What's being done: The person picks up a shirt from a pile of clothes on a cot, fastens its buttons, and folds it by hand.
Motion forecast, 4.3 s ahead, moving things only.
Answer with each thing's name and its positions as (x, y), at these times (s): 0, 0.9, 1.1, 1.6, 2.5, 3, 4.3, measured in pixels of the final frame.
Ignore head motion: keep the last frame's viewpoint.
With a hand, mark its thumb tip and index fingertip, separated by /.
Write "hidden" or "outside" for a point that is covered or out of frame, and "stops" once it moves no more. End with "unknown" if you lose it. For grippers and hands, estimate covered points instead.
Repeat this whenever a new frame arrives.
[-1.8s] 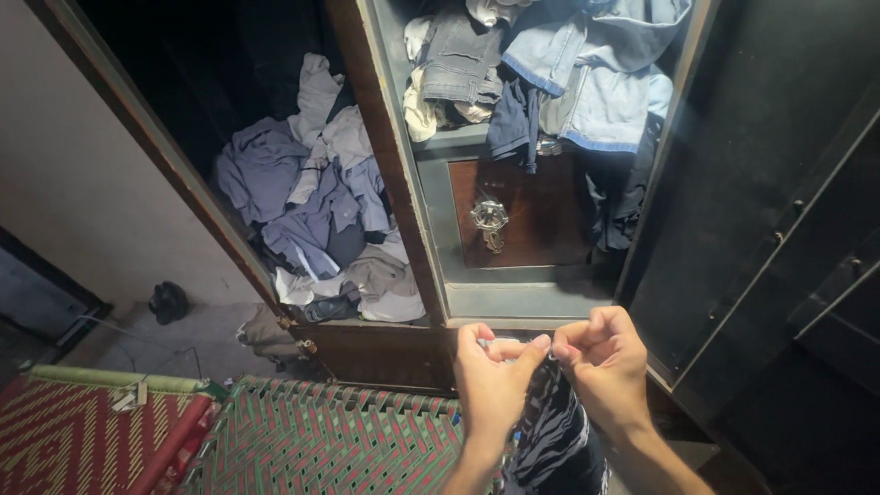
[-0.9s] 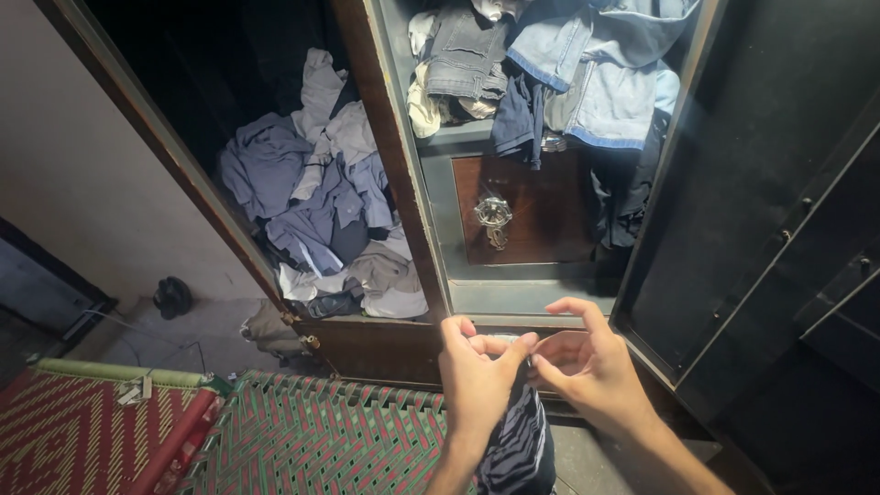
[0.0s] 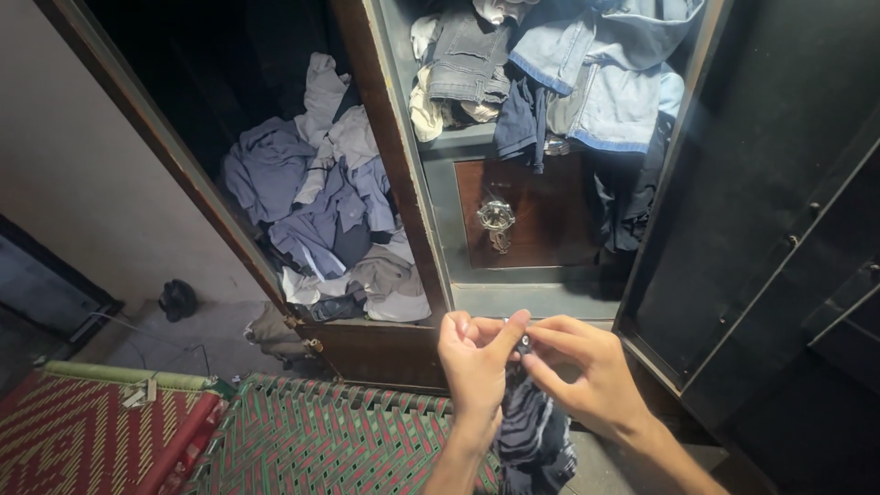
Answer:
dark navy shirt with white streaks: (533, 429) (529, 365) (520, 358) (477, 369) (509, 381) (520, 404) (492, 385)
left hand: (520, 318)/(476, 325) (495, 299)/(498, 293) (481, 289)/(491, 287) (430, 283)/(434, 279) (457, 354)/(464, 303) (424, 382)/(433, 330) (498, 293)/(516, 265)
right hand: (529, 361)/(524, 331) (584, 283)/(569, 268) (578, 314)/(560, 277) (547, 346)/(535, 338) (608, 297)/(591, 307) (600, 312)/(590, 309) (519, 320)/(497, 276)

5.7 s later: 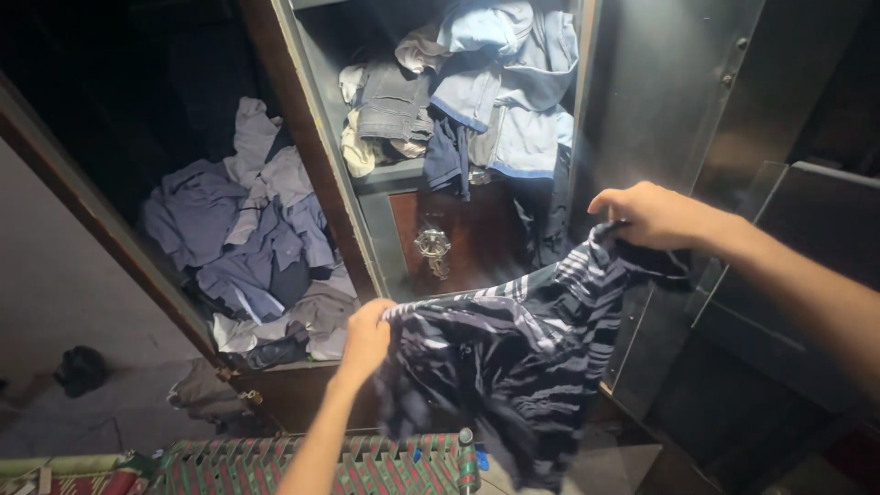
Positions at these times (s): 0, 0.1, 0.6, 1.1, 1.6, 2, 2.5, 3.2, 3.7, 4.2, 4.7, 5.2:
dark navy shirt with white streaks: (516, 351) (515, 340) (454, 330) (453, 342) (451, 353) (448, 349) (415, 340) (373, 329) (431, 348) (487, 360) (458, 365) (431, 351)
left hand: (386, 323)/(399, 309) (392, 320)/(395, 314) (310, 300)/(322, 280) (315, 351)/(313, 315) (304, 364)/(303, 341) (267, 342)/(276, 336) (219, 300)/(227, 279) (327, 228)/(347, 221) (339, 300)/(370, 285) (405, 321)/(445, 333) (444, 337)/(459, 331) (340, 250)/(389, 259)
right hand: (616, 224)/(596, 212) (619, 217)/(597, 207) (580, 232)/(559, 223) (556, 244)/(550, 233) (570, 245)/(555, 244) (571, 225)/(567, 217) (556, 200)/(551, 194) (442, 315)/(431, 277) (432, 250)/(424, 263) (455, 288)/(455, 290) (453, 415)/(453, 418) (493, 400)/(477, 418)

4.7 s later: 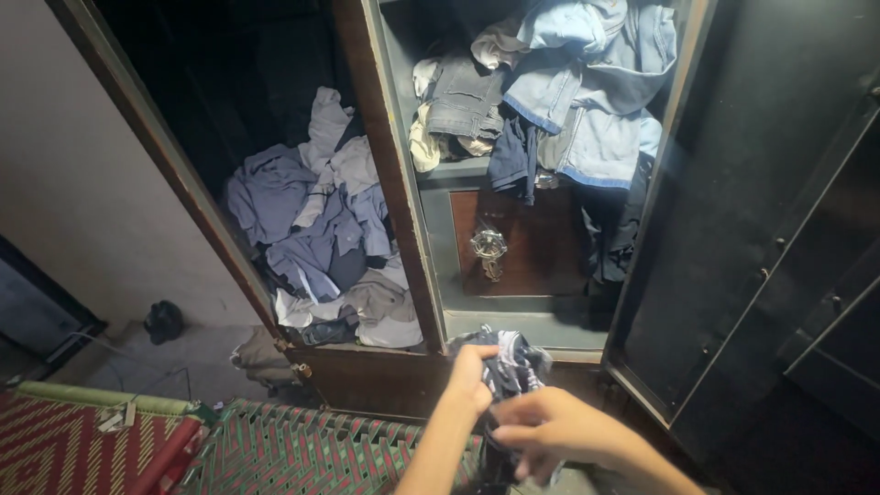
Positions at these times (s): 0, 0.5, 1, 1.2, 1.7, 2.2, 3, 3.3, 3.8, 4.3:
dark navy shirt with white streaks: (509, 374) (482, 356) (457, 331) (450, 373) (451, 401) (449, 433) (480, 413) (486, 425) (496, 405) (486, 374)
left hand: (497, 343)/(513, 338) (405, 244)/(453, 258) (254, 275)/(337, 258) (271, 302)/(324, 284) (279, 348)/(338, 319) (375, 371)/(395, 383) (357, 385)/(369, 398) (372, 396)/(364, 390) (364, 394)/(363, 379) (360, 328)/(355, 331)
right hand: (503, 430)/(501, 432) (540, 415)/(520, 430) (580, 374)/(555, 357) (571, 367)/(540, 366) (555, 350)/(538, 337) (552, 369)/(529, 399) (578, 354)/(570, 354) (589, 356)/(582, 346) (604, 335)/(599, 324) (612, 288)/(614, 279)

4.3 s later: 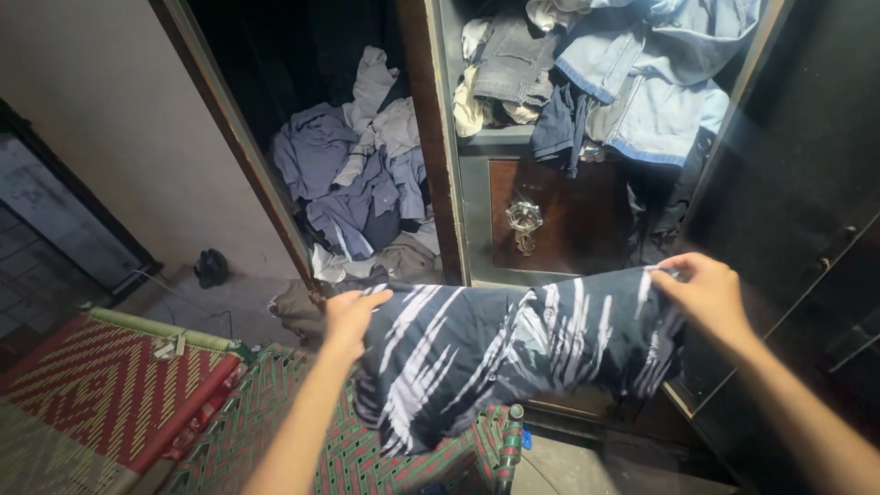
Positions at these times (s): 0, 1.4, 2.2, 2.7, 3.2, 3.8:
dark navy shirt with white streaks: (512, 351) (501, 370) (515, 330) (541, 353) (572, 337) (526, 369)
left hand: (390, 293)/(385, 296) (481, 301)/(488, 299) (451, 261)/(452, 259) (459, 279)/(446, 301) (499, 357)/(518, 344) (487, 334)/(527, 333)
right hand: (653, 276)/(657, 268) (560, 329)/(568, 321) (566, 264)/(565, 255) (586, 270)/(580, 272) (503, 375)/(496, 373) (585, 377)/(536, 330)

